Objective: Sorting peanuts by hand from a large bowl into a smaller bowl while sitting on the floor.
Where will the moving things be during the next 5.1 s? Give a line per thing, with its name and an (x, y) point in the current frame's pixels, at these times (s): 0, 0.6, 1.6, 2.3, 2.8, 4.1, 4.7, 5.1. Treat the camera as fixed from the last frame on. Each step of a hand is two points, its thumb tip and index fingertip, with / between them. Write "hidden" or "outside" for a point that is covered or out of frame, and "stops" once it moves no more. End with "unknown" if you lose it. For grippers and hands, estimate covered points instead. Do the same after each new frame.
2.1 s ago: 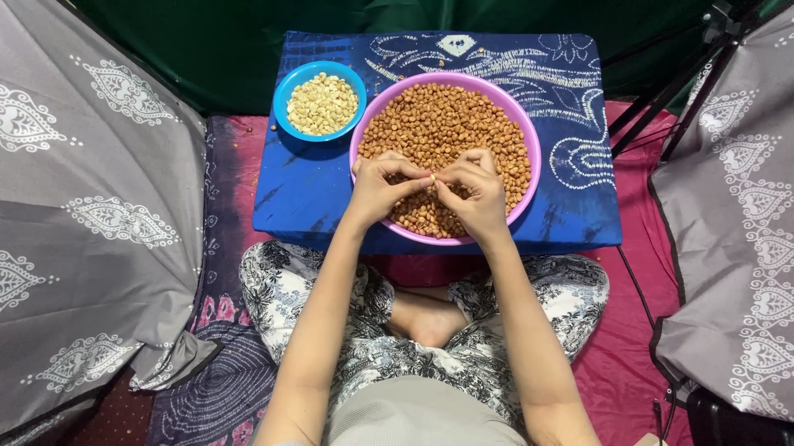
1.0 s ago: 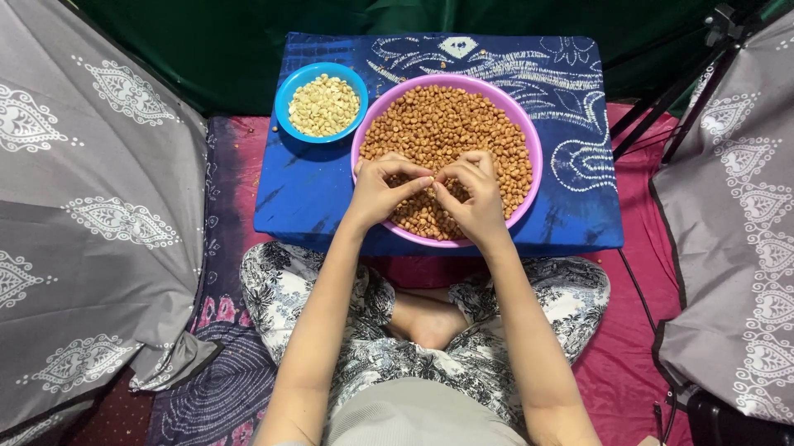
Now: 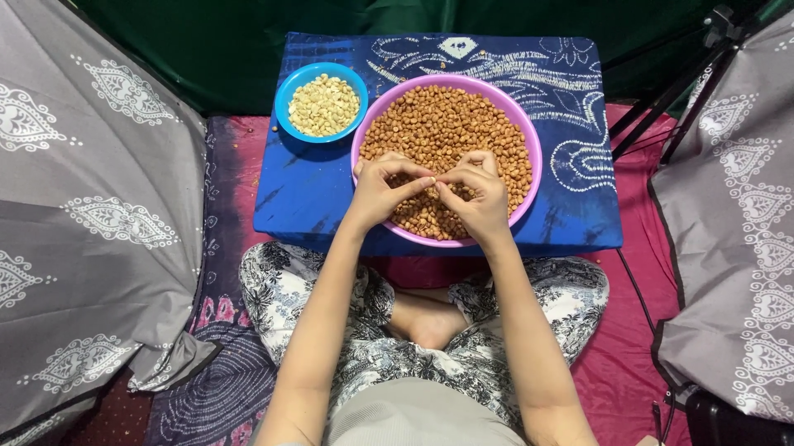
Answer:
peanut: (435, 178) (436, 178) (434, 178) (434, 177) (434, 171) (415, 136) (391, 105) hidden
left hand: (432, 186)/(429, 173) (432, 185)/(429, 174) (431, 186)/(428, 174) (429, 184)/(430, 174) (429, 179)/(428, 166) (416, 143)/(411, 133) (388, 111)/(386, 105) (386, 112)/(382, 105)
right hand: (437, 182)/(437, 181) (437, 184)/(437, 181) (435, 184)/(437, 179) (437, 181)/(439, 178) (447, 171)/(442, 176) (419, 143)/(422, 137) (393, 115)/(398, 108) (421, 111)/(430, 110)

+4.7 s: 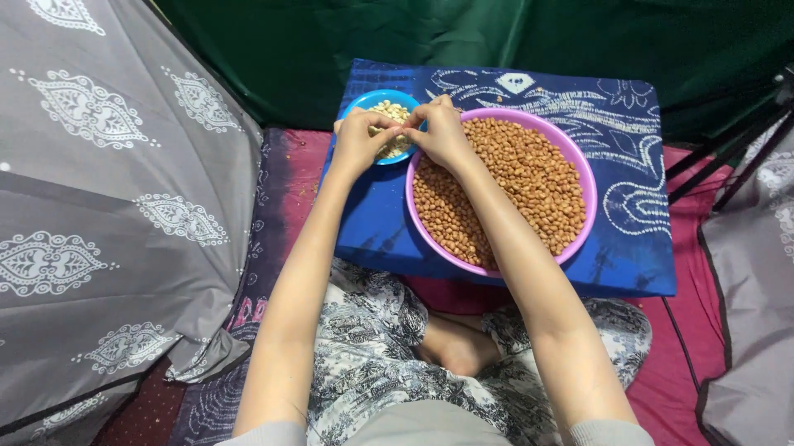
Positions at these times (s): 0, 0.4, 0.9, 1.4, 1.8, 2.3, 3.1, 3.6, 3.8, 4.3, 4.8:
peanut: hidden hidden hidden hidden hidden (457, 168) (451, 181) stops
left hand: (399, 133)/(397, 127) (397, 134)/(394, 127) (437, 163)/(432, 161) (446, 171)/(439, 167) (447, 180)/(441, 174) (452, 172)/(455, 165) (451, 185)/(452, 173) (450, 188)/(450, 184) stops
right hand: (404, 136)/(409, 131) (431, 135)/(440, 133) (479, 175)/(482, 169) (474, 174)/(478, 170) (462, 183)/(463, 178) (459, 171)/(462, 169) (453, 180)/(455, 183) (454, 187)/(455, 187) stops

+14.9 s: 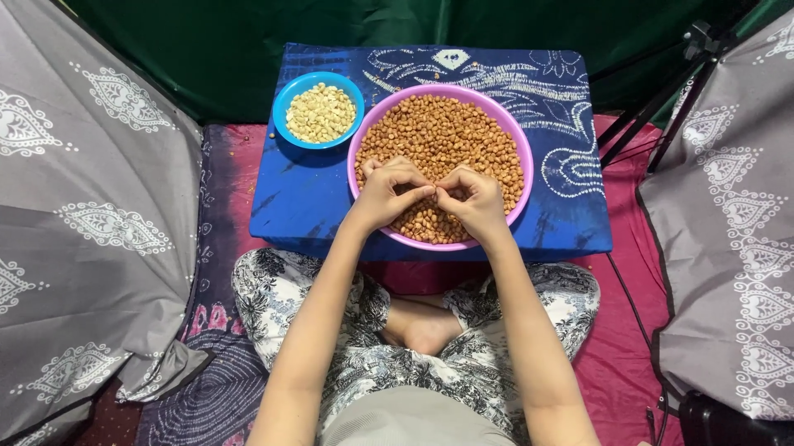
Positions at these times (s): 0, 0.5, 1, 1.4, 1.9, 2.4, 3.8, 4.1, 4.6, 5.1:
right hand: (433, 192)/(437, 189) (436, 191)/(438, 188) (436, 191)/(440, 190) (441, 178)/(440, 176) (440, 176)/(441, 172) (438, 178)/(438, 172) (437, 179)/(435, 175) (436, 180)/(436, 181) (440, 176)/(437, 179) (434, 178)/(431, 172)

